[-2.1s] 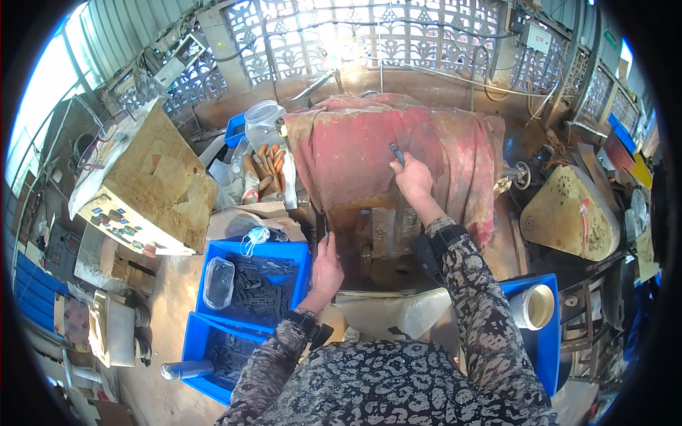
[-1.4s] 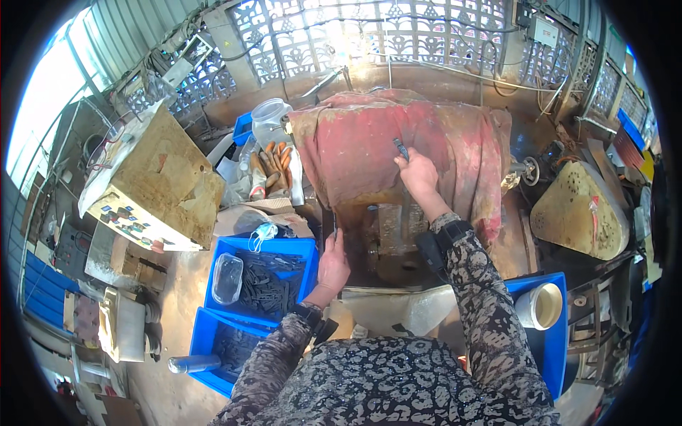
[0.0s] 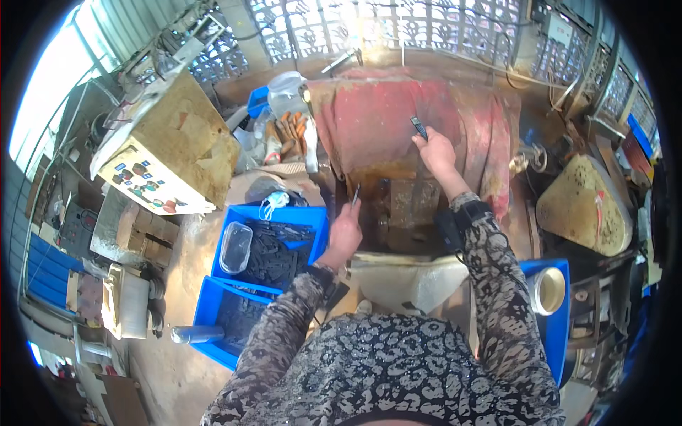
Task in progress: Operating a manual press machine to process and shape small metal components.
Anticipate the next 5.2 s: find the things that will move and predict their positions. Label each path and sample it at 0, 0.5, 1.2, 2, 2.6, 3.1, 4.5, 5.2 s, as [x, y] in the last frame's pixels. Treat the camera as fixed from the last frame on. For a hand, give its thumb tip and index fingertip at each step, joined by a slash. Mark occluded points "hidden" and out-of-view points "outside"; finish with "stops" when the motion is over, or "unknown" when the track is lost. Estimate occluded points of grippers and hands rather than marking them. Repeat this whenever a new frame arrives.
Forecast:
hinged metal press plate with lever handle: [416, 194] [430, 242] [433, 250] [433, 250] [433, 250] [426, 255] [432, 194] [344, 150]
bunch of dark metal blades: [420, 129] [429, 277] [452, 266] [435, 242] [422, 246] [441, 295] [443, 140] [427, 216]
thin dark metal blade: [356, 196] [384, 206] [396, 208] hidden hidden hidden hidden hidden
left hand: [353, 223]/[358, 200] [379, 216]/[382, 210] [384, 221]/[378, 222] [416, 264]/[411, 257] [414, 236]/[420, 234] [393, 223]/[407, 216] [367, 237]/[375, 230] [414, 219]/[423, 225]
right hand: [414, 138]/[422, 136] [426, 279]/[430, 269] [436, 276]/[442, 272] [432, 239]/[426, 234] [427, 249]/[411, 251] [424, 304]/[430, 289] [428, 150]/[434, 151] [416, 235]/[415, 240]

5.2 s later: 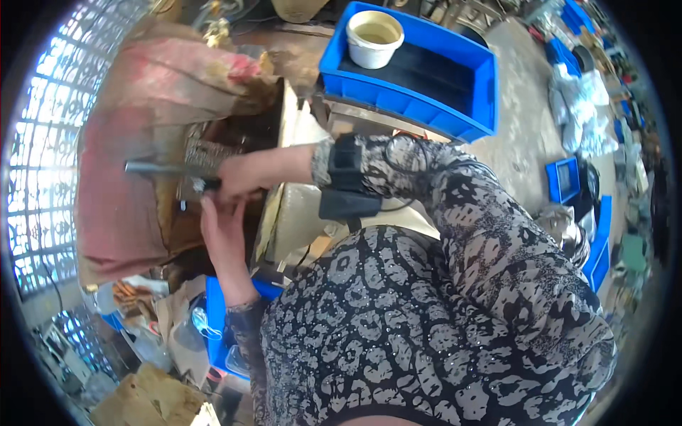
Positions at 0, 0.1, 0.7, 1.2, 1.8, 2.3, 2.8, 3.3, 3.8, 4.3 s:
bunch of dark metal blades: [207, 185] [235, 177] [321, 118] [317, 98] [313, 78] [345, 70] [366, 88] [438, 149] stops
left hand: [206, 203]/[218, 188] [230, 177]/[245, 167] [231, 156]/[223, 147] [189, 232]/[173, 230] [186, 212]/[166, 216] [192, 203]/[174, 206] [199, 199]/[183, 201] [203, 199]/[188, 200] [203, 201]/[189, 201] [201, 205]/[186, 204]
right hand: [225, 202]/[232, 202] [251, 196]/[252, 196] [338, 127]/[339, 124] [396, 134]/[399, 137] [320, 75]/[323, 72] [354, 76]/[361, 72] [373, 98]/[379, 103] [438, 148]/[439, 152] [435, 155]/[442, 152] [430, 160]/[431, 161]

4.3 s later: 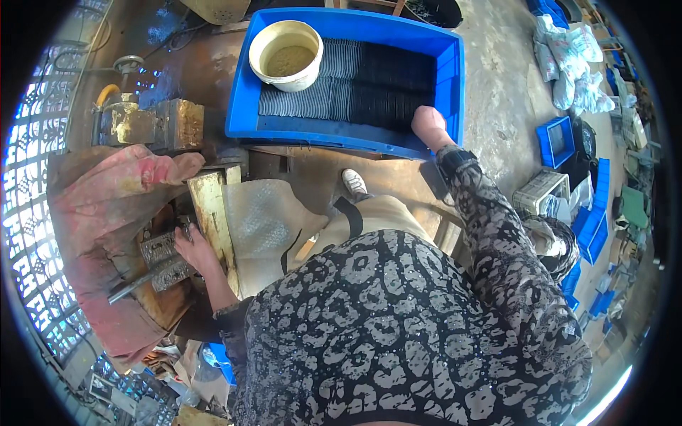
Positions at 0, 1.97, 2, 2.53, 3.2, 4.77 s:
hinged metal press plate with lever handle: [158, 269] [158, 269] [158, 269] [155, 234] [162, 224] hidden
left hand: [191, 225]/[176, 228] [201, 254]/[181, 253] [201, 267]/[181, 266] [261, 353]/[256, 352] [289, 325]/[288, 324] [215, 298]/[197, 289]
right hand: [418, 121]/[418, 122] [263, 133]/[276, 130] [230, 146]/[243, 141] [95, 259]/[85, 223] [98, 235]/[95, 198] unknown

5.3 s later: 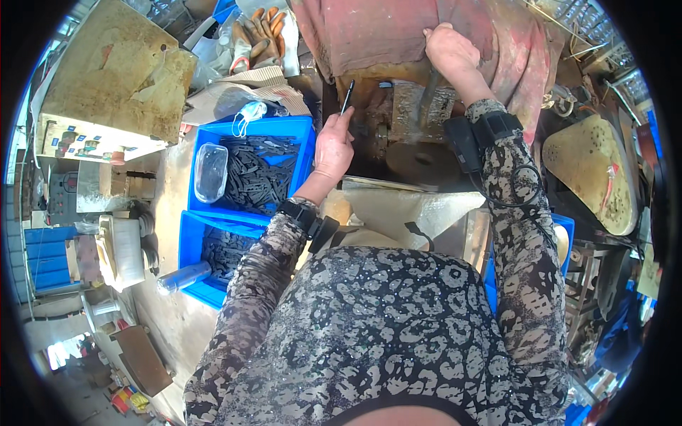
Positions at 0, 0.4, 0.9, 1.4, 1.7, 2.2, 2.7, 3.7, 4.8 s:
hinged metal press plate with lever handle: [427, 100] [429, 102] [431, 102] [433, 103] [433, 105] [433, 105] [433, 104] [437, 169] [438, 181]
thin dark metal blade: [347, 99] [353, 99] [357, 101] [360, 104] [360, 105] [360, 107] [361, 107] [386, 112] [420, 105]
left hand: [341, 134]/[351, 111] [346, 135]/[357, 112] [349, 138]/[360, 114] [351, 139]/[362, 116] [351, 140]/[362, 117] [350, 141]/[361, 118] [351, 140]/[363, 118] [383, 131]/[383, 126] [390, 133]/[417, 105]

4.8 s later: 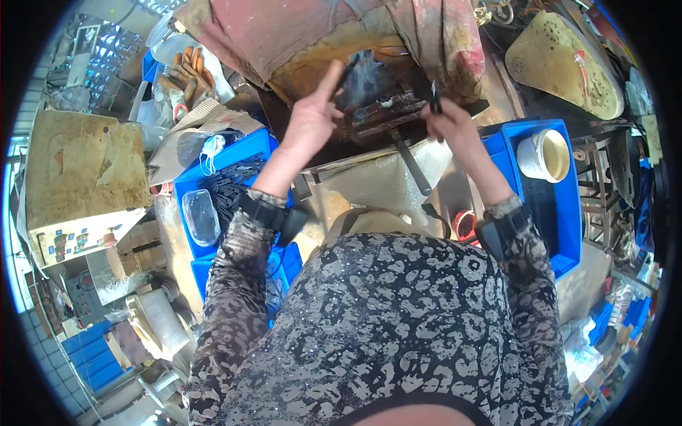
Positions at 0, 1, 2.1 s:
hinged metal press plate with lever handle: [395, 135] [391, 122] [365, 62]
thin dark metal blade: [435, 100] [427, 169] [400, 23]
left hand: [331, 112]/[343, 73] [306, 110]/[315, 96] [271, 183]/[272, 181]
right hand: [429, 115]/[424, 113] [417, 167]/[411, 152] [388, 35]/[394, 24]

